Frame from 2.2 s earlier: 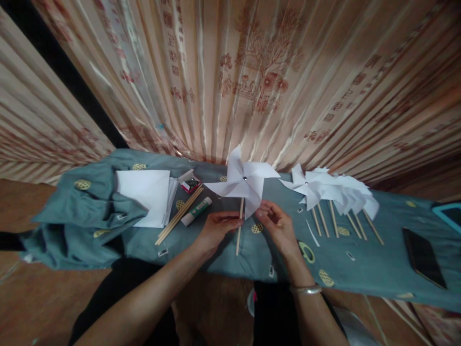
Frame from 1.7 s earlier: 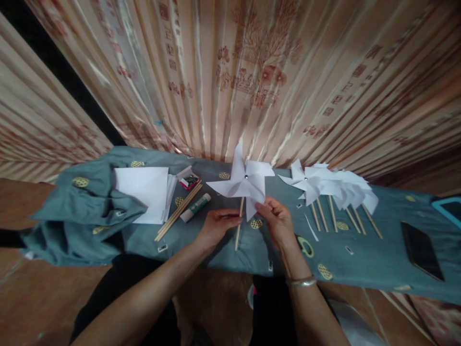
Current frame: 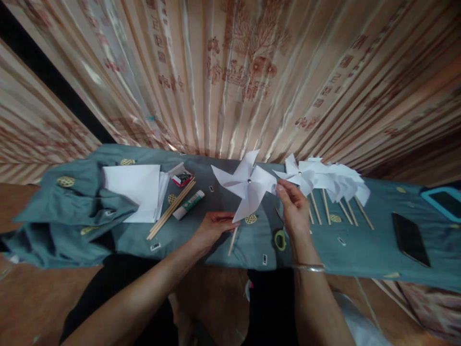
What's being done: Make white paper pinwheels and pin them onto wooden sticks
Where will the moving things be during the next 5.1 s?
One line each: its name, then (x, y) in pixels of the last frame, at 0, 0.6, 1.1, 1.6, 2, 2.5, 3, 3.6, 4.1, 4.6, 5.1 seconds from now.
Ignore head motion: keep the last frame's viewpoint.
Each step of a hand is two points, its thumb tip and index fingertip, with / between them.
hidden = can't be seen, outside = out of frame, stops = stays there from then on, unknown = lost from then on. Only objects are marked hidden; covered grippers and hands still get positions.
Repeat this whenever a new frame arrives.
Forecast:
white paper pinwheel on a wooden stick: (249, 182) (244, 177) (241, 175) (242, 176) (244, 178) (246, 179) (245, 179) (247, 180) (244, 178) stops
left hand: (246, 224)/(242, 216) (242, 217)/(239, 212) (240, 216)/(237, 210) (242, 217)/(240, 213) (241, 219)/(239, 213) (242, 220)/(240, 214) (243, 221)/(243, 215) (242, 222)/(241, 216) (241, 220)/(239, 213) stops
right hand: (278, 186)/(280, 182) (264, 191)/(264, 192) (250, 200)/(252, 212) (241, 205)/(243, 216) (279, 191)/(273, 200) (260, 200)/(260, 208) (244, 205)/(246, 216) (283, 190)/(284, 190) (265, 196)/(266, 196) (257, 202)/(258, 205) (249, 206)/(250, 210)

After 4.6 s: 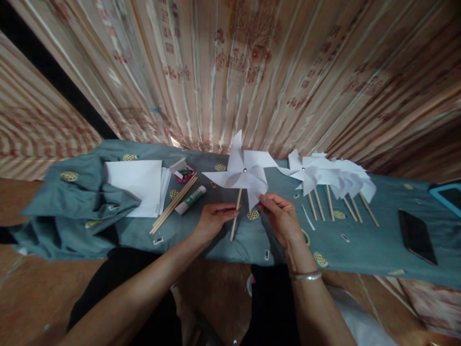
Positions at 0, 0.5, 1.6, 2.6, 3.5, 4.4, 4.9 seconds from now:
right hand: (259, 197)/(260, 200) (251, 201)/(252, 205) (272, 189)/(272, 190) (252, 199)/(255, 206) (263, 195)/(261, 204) (265, 195)/(265, 198) (260, 199)/(261, 205)

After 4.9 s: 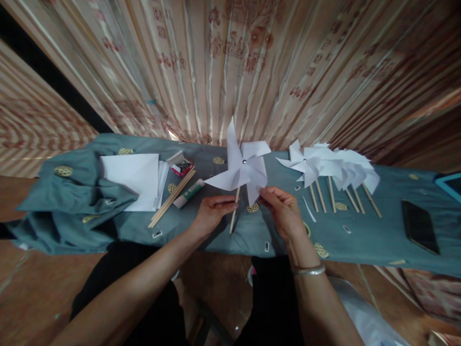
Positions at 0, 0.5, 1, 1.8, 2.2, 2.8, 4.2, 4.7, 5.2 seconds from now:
right hand: (259, 190)/(260, 197) (253, 192)/(254, 197) (253, 192)/(254, 196) (249, 194)/(249, 198) (249, 194)/(251, 198) (250, 193)/(251, 197) (236, 197)/(240, 203) (231, 199)/(238, 205) (272, 176)/(273, 176)

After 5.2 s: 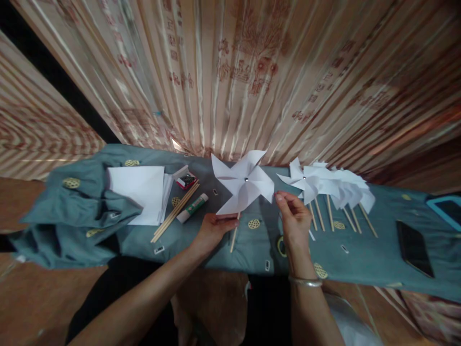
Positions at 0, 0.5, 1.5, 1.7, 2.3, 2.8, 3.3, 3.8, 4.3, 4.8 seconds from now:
white paper pinwheel on a wooden stick: (246, 181) (242, 178) (237, 176) (238, 176) (239, 177) (239, 177) (235, 174) (260, 172) (305, 167) (301, 174)
left hand: (243, 223)/(240, 217) (240, 219)/(238, 213) (240, 217)/(239, 213) (240, 217)/(239, 212) (242, 218)/(240, 213) (242, 219)/(239, 214) (241, 217)/(239, 212) (246, 225)/(243, 215) (246, 226)/(242, 217) (251, 232)/(246, 223)
right hand: (276, 196)/(276, 196) (260, 200)/(260, 207) (243, 205)/(245, 215) (245, 206)/(247, 216) (239, 207)/(240, 216) (233, 211)/(234, 217) (234, 231)/(233, 234) (259, 223)/(258, 229) (304, 212)/(304, 215) (303, 212)/(305, 217)

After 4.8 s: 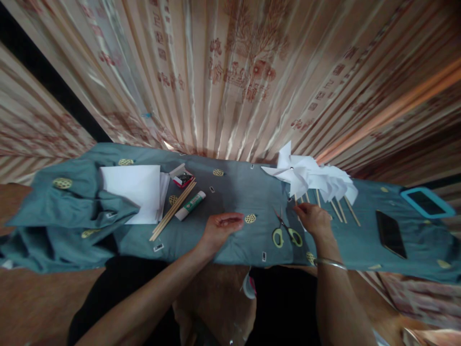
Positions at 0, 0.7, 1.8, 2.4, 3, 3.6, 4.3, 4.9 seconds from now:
left hand: (248, 225)/(243, 217) (249, 227)/(245, 220) (242, 222)/(241, 233) (176, 208)/(180, 209) (177, 212)/(178, 213) (175, 213)/(177, 215) (156, 218)/(157, 209) (152, 210)/(157, 210)
right hand: (295, 206)/(296, 210) (292, 207)/(295, 210) (270, 205)/(269, 208) (244, 212)/(244, 213) (230, 215)/(229, 220) (206, 225)/(206, 225) (213, 223)/(212, 224) (213, 223)/(212, 225)

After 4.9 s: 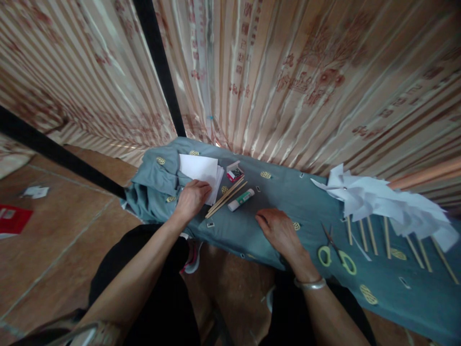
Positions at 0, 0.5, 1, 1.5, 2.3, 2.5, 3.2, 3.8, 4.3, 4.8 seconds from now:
square white paper sheet: (199, 174) (199, 172) (199, 171) (200, 167) (213, 162) (260, 173) (285, 230) (285, 222) (278, 217) (275, 217)
left hand: (210, 191)/(212, 193) (208, 188)/(210, 191) (208, 186)/(209, 187) (208, 178)/(207, 178) (215, 158)/(212, 159) (260, 186)/(259, 185) (301, 270)/(301, 271) (273, 234)/(276, 221) (275, 256)/(289, 239) (273, 265)/(281, 237)
right hand: (258, 216)/(256, 218) (256, 216)/(254, 219) (257, 217)/(255, 219) (256, 217)/(255, 220) (261, 214)/(259, 214) (280, 206)/(288, 190) (303, 252)/(294, 237) (300, 235)/(294, 231) (292, 220)/(289, 216) (291, 222)/(288, 215)

